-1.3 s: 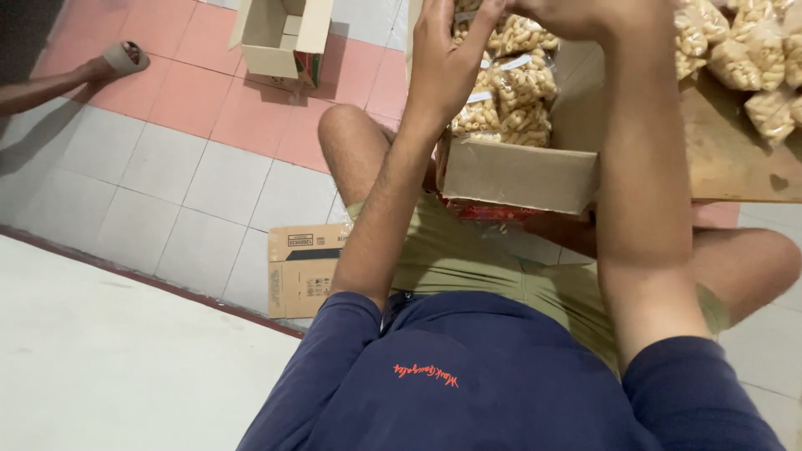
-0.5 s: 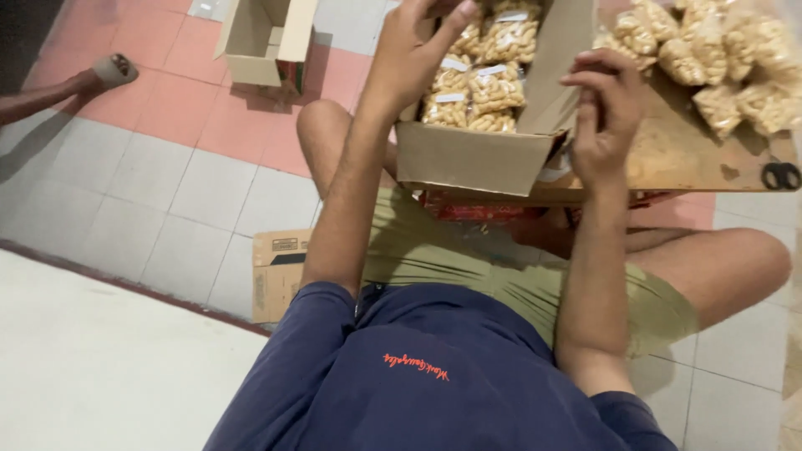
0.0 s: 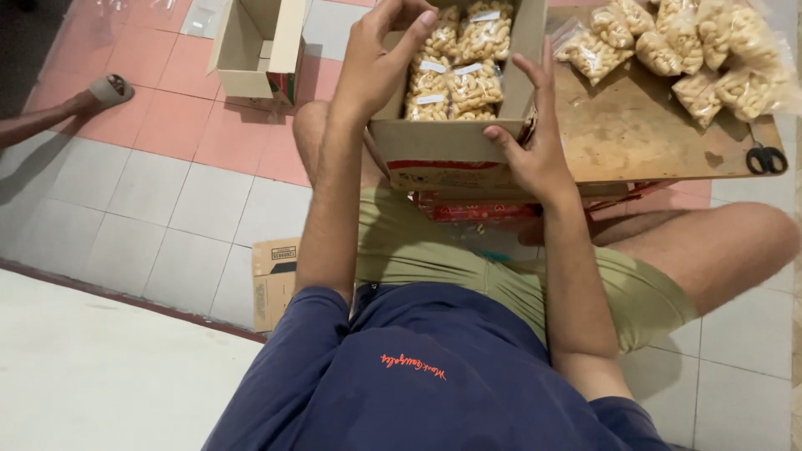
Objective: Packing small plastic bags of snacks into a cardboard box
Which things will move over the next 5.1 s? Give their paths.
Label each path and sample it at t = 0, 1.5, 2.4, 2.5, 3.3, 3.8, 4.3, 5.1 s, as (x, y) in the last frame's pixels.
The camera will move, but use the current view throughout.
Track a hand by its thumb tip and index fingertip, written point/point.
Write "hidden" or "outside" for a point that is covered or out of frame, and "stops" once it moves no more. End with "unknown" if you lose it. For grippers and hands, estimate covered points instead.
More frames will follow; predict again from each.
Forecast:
clear zip bag of macaroni-shaped snacks: (591, 53) (591, 53) (586, 90) (584, 93) (631, 56) (431, 18) (444, 35) (440, 48)
left hand: (429, 21)/(434, 14) (443, 33)/(442, 36) (444, 35)/(442, 37) (444, 35)/(442, 37) (435, 34)/(437, 38) (411, 23)/(420, 14) (443, 40)/(440, 26) (441, 40)/(435, 32)
right hand: (486, 127)/(514, 56) (586, 108)/(585, 83) (578, 111)/(604, 70) (571, 116)/(597, 83) (647, 59)/(656, 38) (434, 20)/outside (453, 28)/(453, 14) (447, 39)/(451, 24)

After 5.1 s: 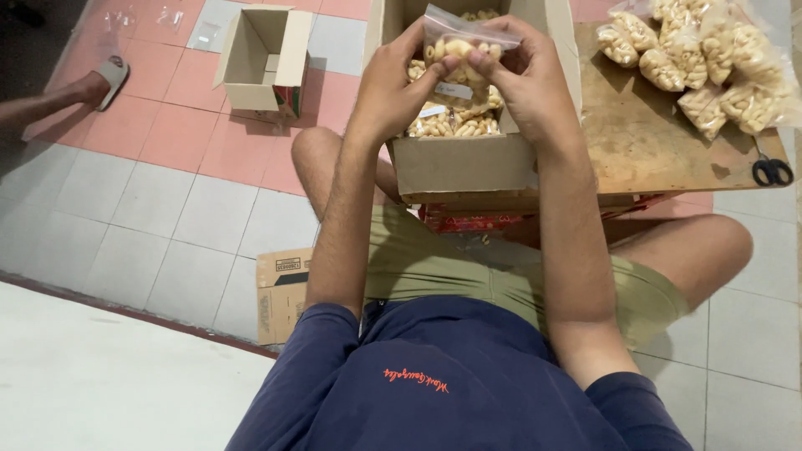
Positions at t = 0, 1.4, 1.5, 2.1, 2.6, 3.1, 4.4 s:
right hand: (464, 53)/(468, 39) (470, 46)/(473, 44) (470, 44)/(473, 40) (476, 42)/(468, 43) (465, 50)/(467, 47) (457, 57)/(462, 52) (488, 34)/(480, 27)

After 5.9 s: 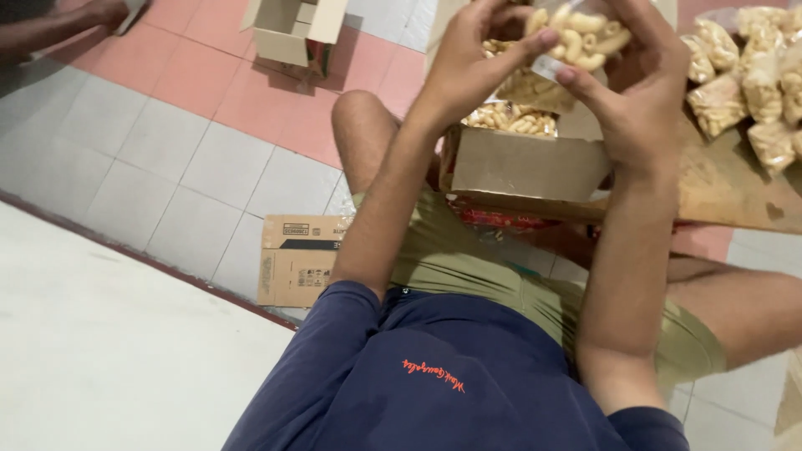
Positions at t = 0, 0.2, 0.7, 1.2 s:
left hand: (558, 40)/(543, 11) (560, 34)/(557, 7) (558, 32)/(554, 14) (553, 45)/outside
right hand: (552, 67)/outside (560, 71)/outside (553, 67)/outside (522, 108)/(563, 7)

